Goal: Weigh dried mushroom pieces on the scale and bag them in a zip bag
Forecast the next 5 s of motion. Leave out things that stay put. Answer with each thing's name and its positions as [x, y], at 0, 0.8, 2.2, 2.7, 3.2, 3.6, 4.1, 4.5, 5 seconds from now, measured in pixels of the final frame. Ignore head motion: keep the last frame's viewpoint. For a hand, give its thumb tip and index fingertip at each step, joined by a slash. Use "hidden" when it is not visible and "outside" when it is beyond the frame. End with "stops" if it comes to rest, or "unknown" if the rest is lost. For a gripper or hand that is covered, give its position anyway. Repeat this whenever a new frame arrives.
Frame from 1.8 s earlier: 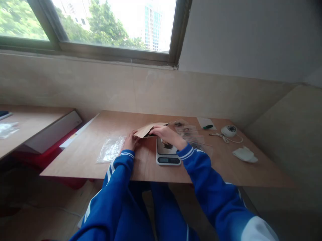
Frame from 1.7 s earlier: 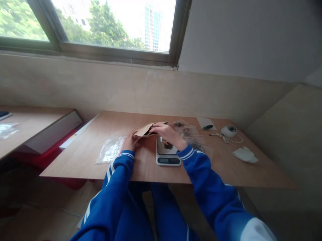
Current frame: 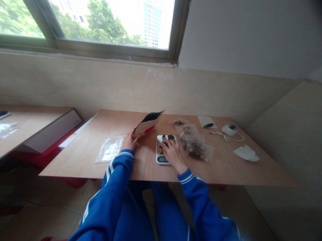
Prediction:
brown paper pouch with red label: [148, 125] [149, 125] [151, 134] [149, 130] [150, 125] [141, 120] [143, 121] stops
tan dried mushroom piece: hidden hidden hidden hidden [172, 133] [177, 148] stops
left hand: [139, 136]/[135, 129] [139, 136]/[135, 130] [137, 139]/[138, 131] [138, 138]/[138, 130] [140, 136]/[137, 132] [138, 135]/[134, 135] [138, 135]/[130, 132] [135, 135]/[128, 130] [121, 151]/[120, 149]
right hand: [164, 149]/[160, 145] [172, 133]/[165, 129] unknown

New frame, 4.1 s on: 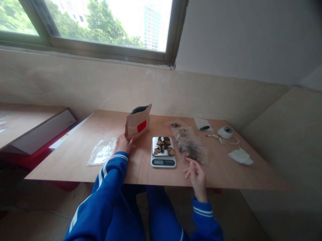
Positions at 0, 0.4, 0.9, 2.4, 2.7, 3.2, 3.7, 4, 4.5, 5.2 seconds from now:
clear zip bag: hidden hidden [104, 151] [149, 168] [136, 159] [142, 159] [147, 156] [148, 157] [149, 157] [149, 160]
handful of dried mushroom pieces: [163, 144] [163, 144] [163, 144] [163, 144] [163, 144] [163, 144] [163, 144] [163, 143] [166, 137] [146, 146]
left hand: [133, 137]/[126, 134] [130, 137]/[123, 132] [115, 153]/[114, 151] [137, 163]/[137, 158] [131, 156]/[131, 158] [137, 153]/[136, 154] [142, 151]/[141, 151] [142, 152]/[141, 152] [145, 152]/[144, 151] [141, 154]/[139, 153]
right hand: [190, 162]/[186, 158] [203, 167]/[196, 165] [209, 169]/[203, 166] [167, 167]/[162, 165] [162, 151]/[168, 141] [163, 148]/[164, 140] [164, 149]/[162, 141] [164, 148]/[162, 142] [164, 138]/[163, 132] [146, 139]/[142, 137]

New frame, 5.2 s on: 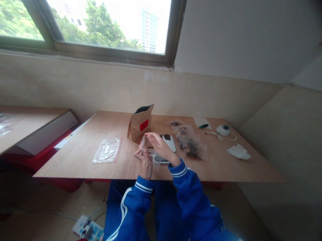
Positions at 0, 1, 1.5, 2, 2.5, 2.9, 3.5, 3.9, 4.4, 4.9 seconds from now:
clear zip bag: [152, 155] [146, 154] [148, 155] [150, 155] [151, 155] [152, 158] [164, 154] [166, 159] [167, 163] [166, 166]
brown dried mushroom pieces: hidden [162, 143] [149, 142] hidden hidden hidden hidden hidden hidden hidden
left hand: [144, 150]/[143, 149] [138, 151]/[136, 153] unknown
right hand: [150, 135]/[145, 134] [163, 146]/[160, 141] [151, 146]/[148, 137] [162, 141]/[163, 135] [164, 138]/[164, 132] [160, 149]/[161, 137] [178, 153]/[174, 152] [183, 156]/[178, 155] [185, 157]/[179, 153] [186, 158]/[180, 157]

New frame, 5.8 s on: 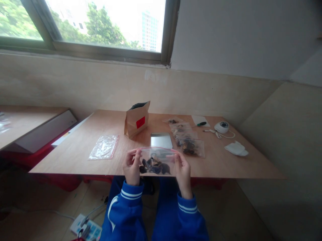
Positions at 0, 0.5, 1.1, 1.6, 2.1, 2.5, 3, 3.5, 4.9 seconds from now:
clear zip bag: [156, 161] [156, 161] [159, 163] [158, 163] [162, 165] [162, 165] [164, 165] [162, 166] [164, 168]
left hand: [139, 151]/[139, 151] [140, 152]/[142, 152] [144, 157]/[144, 157] [143, 154]/[144, 156] [152, 158]/[151, 158] [150, 160]/[149, 159] [154, 158]/[152, 157] [152, 159]/[150, 158] [156, 164]/[156, 161]
right hand: [175, 154]/[171, 151] [172, 154]/[170, 153] [176, 154]/[174, 154] [172, 154]/[169, 153] [175, 156]/[173, 155] [175, 156]/[174, 155] [175, 159]/[171, 152] [174, 160]/[172, 157] [174, 161]/[174, 160]

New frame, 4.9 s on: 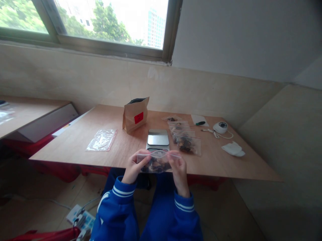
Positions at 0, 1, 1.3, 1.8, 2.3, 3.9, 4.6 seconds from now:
clear zip bag: [157, 161] [158, 165] [157, 165] [157, 165] [156, 165] [181, 150] [189, 145]
left hand: [150, 157]/[150, 154] [152, 158]/[151, 156] [151, 157]/[150, 157] [153, 157]/[153, 154] [154, 156]/[153, 157] [139, 151]/[140, 149] [133, 129]/[124, 119]
right hand: [167, 155]/[167, 154] [166, 158]/[163, 157] [164, 158]/[164, 160] [164, 157]/[161, 155] [161, 157]/[161, 158] [188, 144]/[192, 140] [183, 146]/[196, 143]

